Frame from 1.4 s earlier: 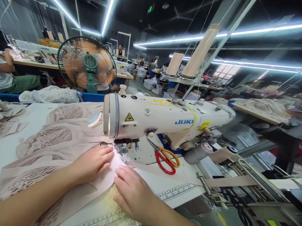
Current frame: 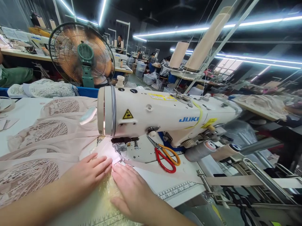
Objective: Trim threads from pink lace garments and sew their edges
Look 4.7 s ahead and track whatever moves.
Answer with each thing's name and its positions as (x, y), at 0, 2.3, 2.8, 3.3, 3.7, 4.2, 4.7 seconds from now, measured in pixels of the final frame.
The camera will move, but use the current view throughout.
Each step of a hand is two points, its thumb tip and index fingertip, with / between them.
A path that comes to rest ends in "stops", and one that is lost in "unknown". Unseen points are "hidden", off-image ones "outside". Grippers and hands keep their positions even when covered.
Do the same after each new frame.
pink lace bra: (50, 160) (62, 132) stops
pink lace bra: hidden hidden (22, 220) (17, 187) (30, 179) (35, 168) (41, 167)

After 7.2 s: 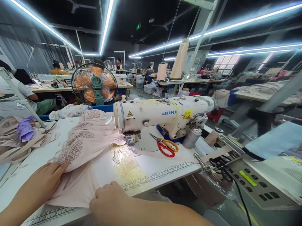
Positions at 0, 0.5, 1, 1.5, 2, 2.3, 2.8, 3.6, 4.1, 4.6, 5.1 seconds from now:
pink lace bra: (78, 166) (86, 171) (84, 162) (86, 159) (85, 159) (86, 157) (87, 155) (90, 152) (90, 152) (89, 148) (90, 146)
right hand: (99, 218)/(97, 211) (133, 173)/(133, 173) (122, 174)/(120, 166) (119, 174)/(114, 161) (128, 177)/(125, 166) (131, 176)/(127, 165) (131, 174)/(127, 164) (131, 174)/(128, 163) (132, 173)/(128, 163) (130, 175)/(127, 159) (129, 173)/(127, 157)

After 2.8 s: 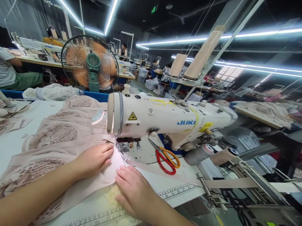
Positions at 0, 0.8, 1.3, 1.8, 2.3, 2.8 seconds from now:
pink lace bra: (57, 162) (60, 158) (61, 158) (60, 153) (62, 150) (63, 148)
left hand: (110, 159)/(114, 153) (110, 159)/(115, 154) (110, 158)/(115, 154) (113, 164)/(116, 165) (104, 169)/(117, 166) (106, 163)/(118, 162)
right hand: (116, 198)/(114, 179) (117, 197)/(114, 179) (118, 195)/(115, 178) (114, 198)/(115, 171) (113, 196)/(115, 168) (113, 196)/(114, 170)

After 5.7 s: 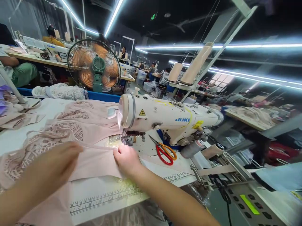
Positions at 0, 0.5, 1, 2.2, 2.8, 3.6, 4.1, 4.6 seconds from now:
pink lace bra: (54, 166) (67, 157) (69, 151) (78, 139) (77, 140) (67, 141) (71, 166) (77, 161)
right hand: (118, 156)/(116, 157) (134, 176)/(126, 167) (135, 178)/(126, 169) (128, 172)/(122, 162) (127, 171)/(122, 164) unknown

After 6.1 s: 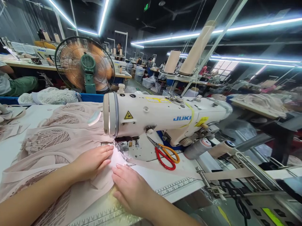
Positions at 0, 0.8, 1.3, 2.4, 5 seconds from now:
pink lace bra: (57, 166) (61, 161) (52, 161) (58, 155) (67, 136)
left hand: (109, 159)/(115, 152) (110, 159)/(113, 157) (107, 177)/(114, 172) (104, 164)/(117, 161) unknown
right hand: (113, 195)/(110, 178) (111, 185)/(108, 171) (122, 176)/(118, 173) (117, 177)/(116, 165) outside

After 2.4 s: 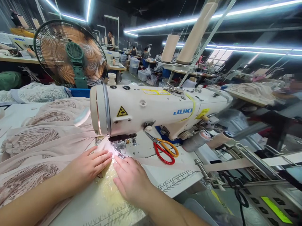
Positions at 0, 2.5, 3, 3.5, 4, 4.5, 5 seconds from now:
pink lace bra: (45, 160) (56, 138) stops
pink lace bra: hidden outside outside (13, 200) (24, 186) (25, 183) (26, 178)
right hand: (114, 178)/(112, 165) outside (89, 187)/(88, 176) (113, 174)/(110, 176) (125, 183)/(116, 180) (123, 194)/(116, 187) (120, 195)/(114, 186)

